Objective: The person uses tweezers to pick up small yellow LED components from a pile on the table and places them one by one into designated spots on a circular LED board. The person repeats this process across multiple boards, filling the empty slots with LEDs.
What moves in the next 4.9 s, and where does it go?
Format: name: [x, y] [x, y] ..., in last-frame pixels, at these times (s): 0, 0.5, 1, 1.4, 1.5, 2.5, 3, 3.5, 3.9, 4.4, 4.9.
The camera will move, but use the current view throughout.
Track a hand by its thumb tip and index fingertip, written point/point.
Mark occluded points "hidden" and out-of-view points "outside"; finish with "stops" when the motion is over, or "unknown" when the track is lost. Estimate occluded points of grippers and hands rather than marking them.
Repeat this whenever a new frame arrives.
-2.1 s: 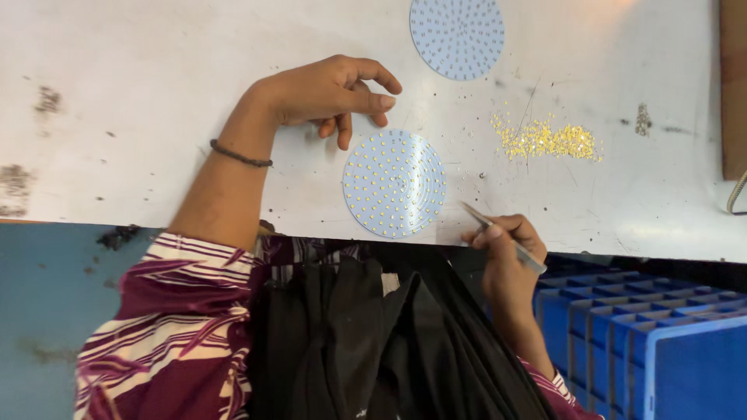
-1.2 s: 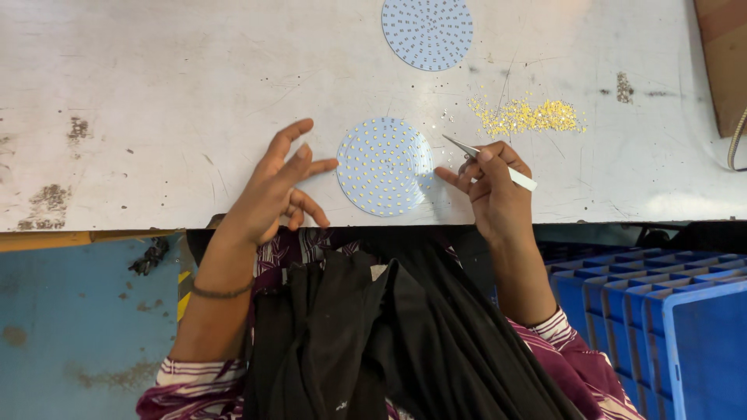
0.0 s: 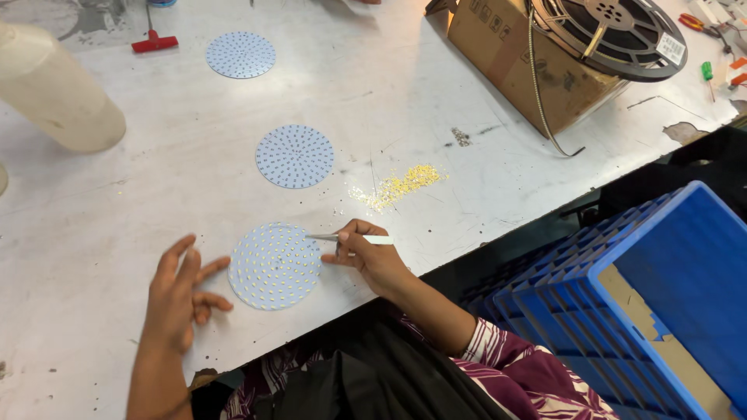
metal tweezers: [349, 238] [402, 277] [387, 287] [472, 214] [459, 226] [440, 265] [452, 287] [432, 325] [442, 308] [381, 344] [366, 361]
round board filled with yellow LEDs: [274, 266] [282, 310] stops
left hand: [191, 246]/[192, 236] [242, 227]/[250, 225] [250, 250]/[263, 238] [252, 253]/[261, 241] [253, 254]/[261, 240] [259, 262]/[267, 250] [254, 264]/[264, 254] [253, 261]/[260, 250] [252, 264]/[259, 251] [260, 268]/[267, 251] [261, 265]/[266, 255]
right hand: [341, 232]/[344, 243] [391, 272]/[392, 278] [374, 287]/[377, 288] [466, 201]/[464, 210] [448, 212]/[447, 217] [457, 265]/[441, 260] [444, 280]/[440, 270] [409, 323]/[414, 316] [425, 306]/[431, 301] [363, 343]/[373, 338] [346, 356]/[360, 348]

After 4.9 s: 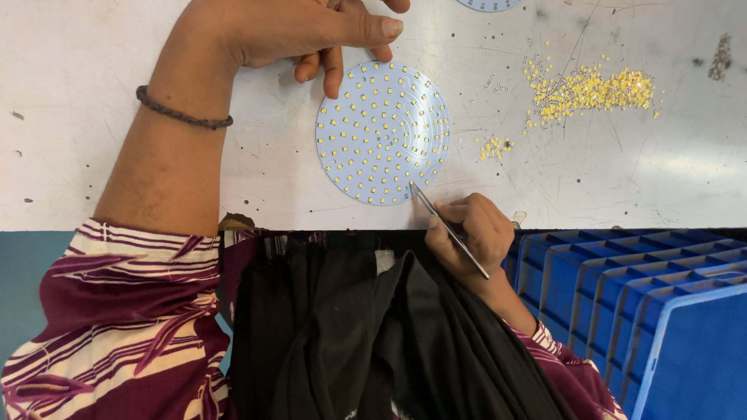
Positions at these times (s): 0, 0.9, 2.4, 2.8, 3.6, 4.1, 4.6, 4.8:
metal tweezers: [449, 230] [506, 194] [513, 219] [462, 227] [511, 210] [504, 206] stops
left hand: [391, 29]/[391, 11] [383, 33]/[390, 11] [370, 24]/[377, 3] [380, 17]/[363, 32] [371, 20]/outside stops
right hand: [428, 213]/[446, 212] [490, 177]/[504, 177] [507, 213]/[496, 218] [444, 215]/[460, 211] [498, 192]/[511, 193] [482, 192]/[501, 191] stops

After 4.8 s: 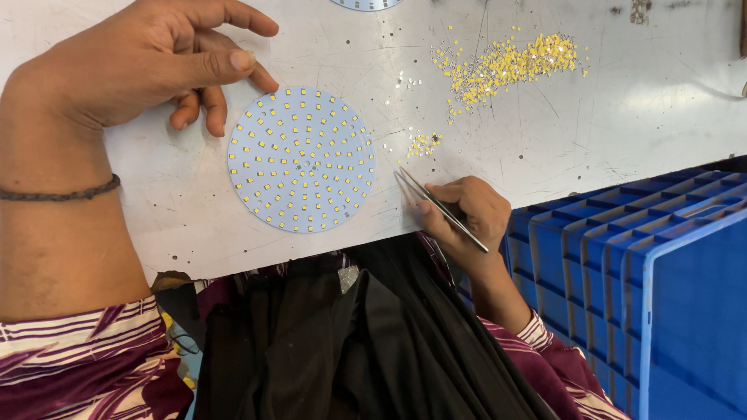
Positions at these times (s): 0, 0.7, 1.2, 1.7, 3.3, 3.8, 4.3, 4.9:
metal tweezers: [444, 209] [441, 217] [390, 250] [390, 251] hidden hidden [370, 23] [484, 225]
round board with mostly empty slots: [366, 3] hidden hidden hidden hidden hidden [266, 92] [294, 191]
left hand: [246, 61]/[265, 29] [251, 59]/[264, 36] [259, 50]/[258, 70] [259, 50]/[254, 63] [255, 53]/[258, 28] outside outside [280, 43]/[266, 42]
right hand: [419, 197]/[435, 192] [420, 203]/[430, 200] [374, 234]/[386, 232] [373, 235]/[386, 233] unknown

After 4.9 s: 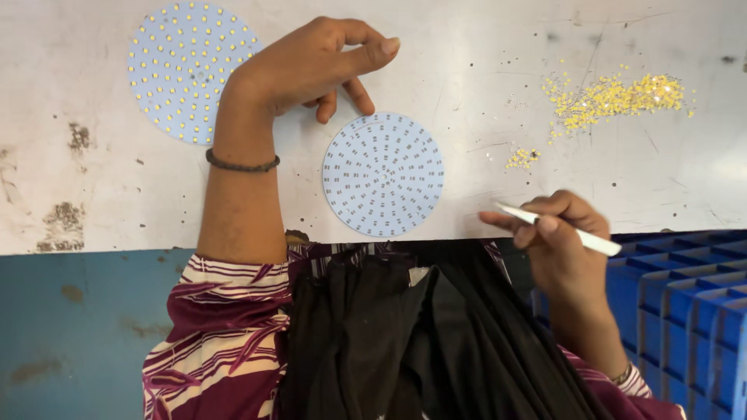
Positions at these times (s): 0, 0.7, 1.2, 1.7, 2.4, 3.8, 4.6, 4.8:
metal tweezers: [558, 229] [549, 169] [536, 233] outside [600, 164] [553, 212] [547, 209] [538, 220]
round board with mostly empty slots: [383, 175] [395, 159] [401, 141] stops
left hand: [396, 50]/[381, 53] [372, 32]/[378, 25] [392, 30]/[396, 29] [400, 25]/[405, 31] [406, 51]/[410, 41] [397, 75]/[407, 56] [401, 79]/[407, 57] [407, 90]/[415, 68]
right hand: [546, 212]/[539, 222] [571, 174]/[554, 186] [540, 226]/[526, 228] outside [603, 143]/[592, 145] [528, 194]/[543, 192] [524, 195]/[538, 191] [509, 197]/[524, 199]

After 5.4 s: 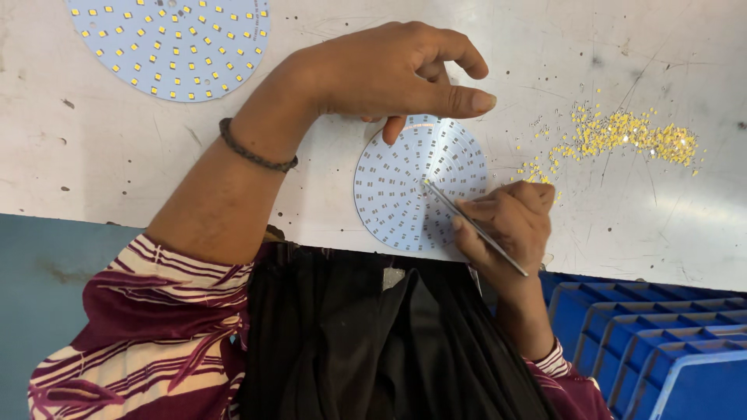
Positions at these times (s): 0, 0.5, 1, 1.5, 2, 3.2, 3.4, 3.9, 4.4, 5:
metal tweezers: [477, 229] [466, 229] [545, 204] [541, 200] [476, 241] [558, 225] [552, 224] [492, 244] [493, 238] [552, 213]
right hand: [450, 220]/[464, 206] [438, 222]/[452, 209] [530, 189]/[542, 184] [520, 183]/[536, 182] [453, 230]/[466, 222] [533, 209]/[549, 205] [529, 209]/[544, 205] [469, 232]/[485, 225] [470, 226]/[487, 219] [528, 197]/[548, 197]

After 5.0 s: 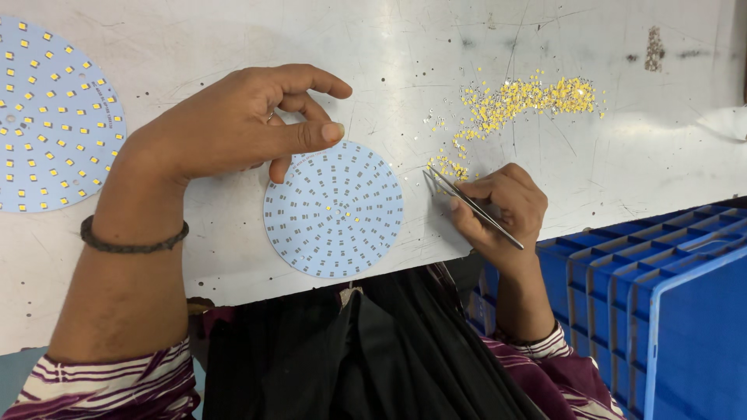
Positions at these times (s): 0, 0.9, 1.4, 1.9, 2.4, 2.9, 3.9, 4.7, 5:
metal tweezers: [475, 207] [374, 247] [369, 247] [467, 217] [465, 208] [469, 217] [430, 247] [501, 221] [486, 217]
right hand: [449, 197]/[467, 192] [353, 232]/[365, 229] [350, 232]/[363, 230] [448, 199]/[461, 199] [446, 194]/[458, 190] [450, 199]/[456, 198] [408, 244]/[417, 232] [476, 205]/[482, 203] [463, 206]/[474, 200]

